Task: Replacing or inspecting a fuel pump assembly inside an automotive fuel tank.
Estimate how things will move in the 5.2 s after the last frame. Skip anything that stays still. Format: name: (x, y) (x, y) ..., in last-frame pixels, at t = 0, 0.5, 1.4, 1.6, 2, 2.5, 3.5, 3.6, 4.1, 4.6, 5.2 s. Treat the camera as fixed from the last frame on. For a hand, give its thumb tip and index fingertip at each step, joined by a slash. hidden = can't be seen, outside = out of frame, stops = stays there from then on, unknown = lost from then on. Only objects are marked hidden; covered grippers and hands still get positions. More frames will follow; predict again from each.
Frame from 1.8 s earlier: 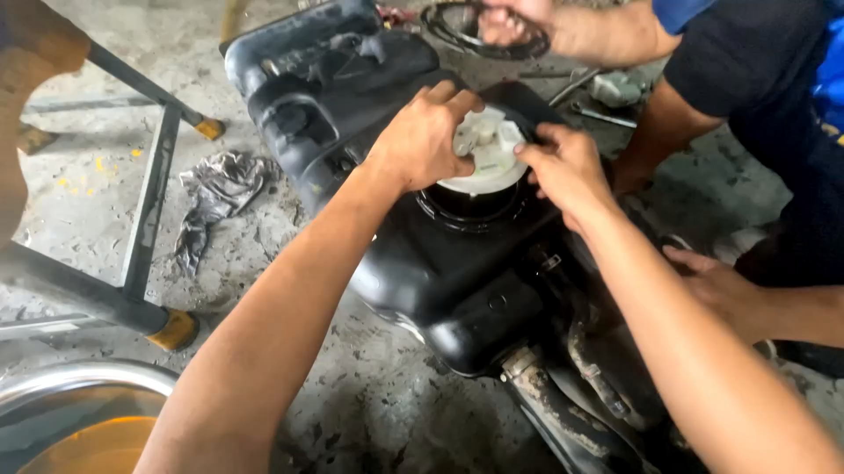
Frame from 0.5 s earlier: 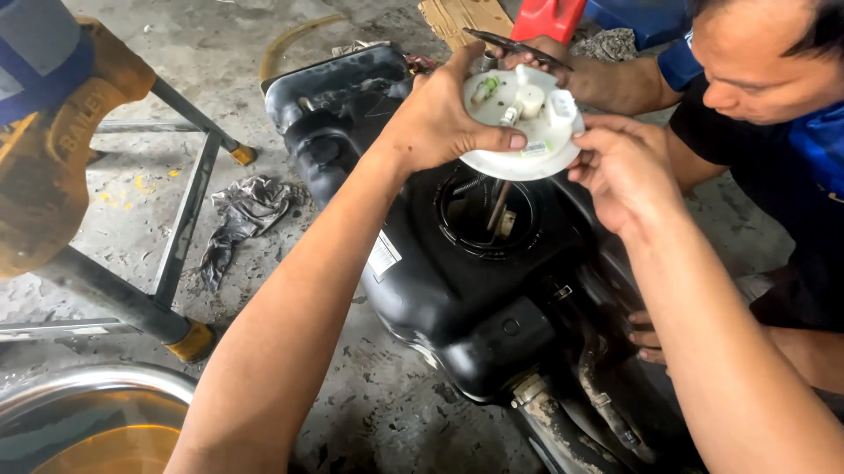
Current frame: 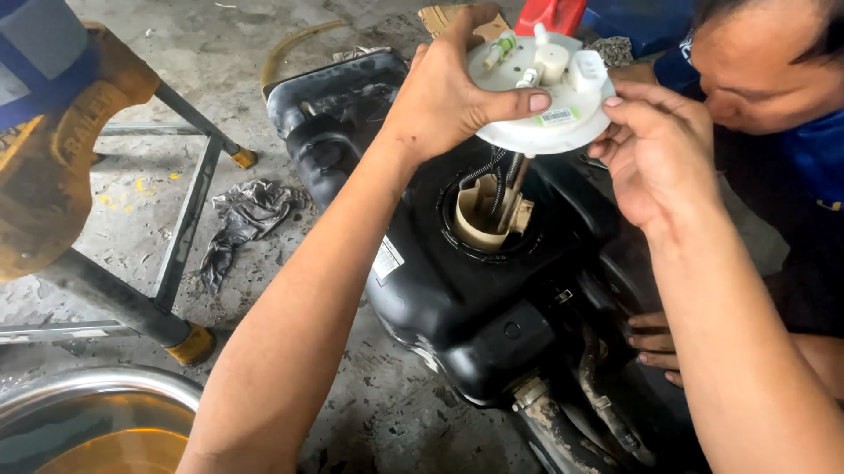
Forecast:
white and cream fuel pump assembly: (530, 125) (542, 112) (551, 100) (552, 100) (557, 99) (560, 101) (620, 92) (620, 93) (643, 107) (659, 103) (679, 106)
left hand: (547, 111)/(494, 7) (567, 76)/outside (583, 44)/(556, 1) (584, 42)/(557, 2) (593, 32)/(566, 8) (598, 34)/(568, 6) (656, 31)/outside (659, 29)/outside (702, 37)/(692, 7) (735, 36)/(708, 14) (771, 37)/(738, 15)
right hand: (612, 99)/(602, 88) (643, 70)/(626, 53) (664, 54)/(638, 35) (668, 51)/(642, 32) (677, 45)/(649, 29) (679, 51)/(646, 33) (783, 43)/(697, 54) (778, 45)/(698, 55) (795, 72)/(715, 81) (804, 89)/(726, 71) (822, 96)/(720, 76)

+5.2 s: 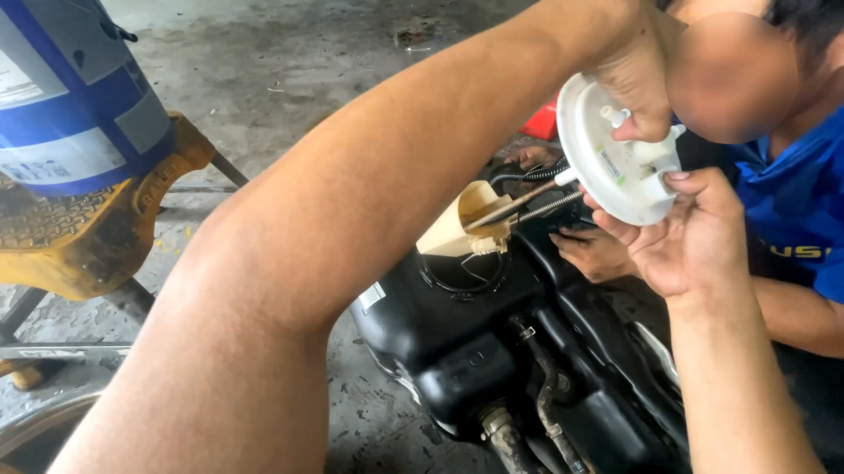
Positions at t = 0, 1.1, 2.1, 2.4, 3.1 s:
white and cream fuel pump assembly: (578, 174) (585, 168) (546, 161) (532, 113) (280, 213)
left hand: (613, 133)/(604, 115) (429, 246)/(438, 151) (402, 235)/(413, 178) (404, 228)/(407, 166) (244, 294)/(216, 229)
right hand: (678, 170)/(617, 152) (679, 181)/(617, 160) (602, 196)/(560, 183) (482, 308)/(476, 295) (476, 205)/(468, 208)

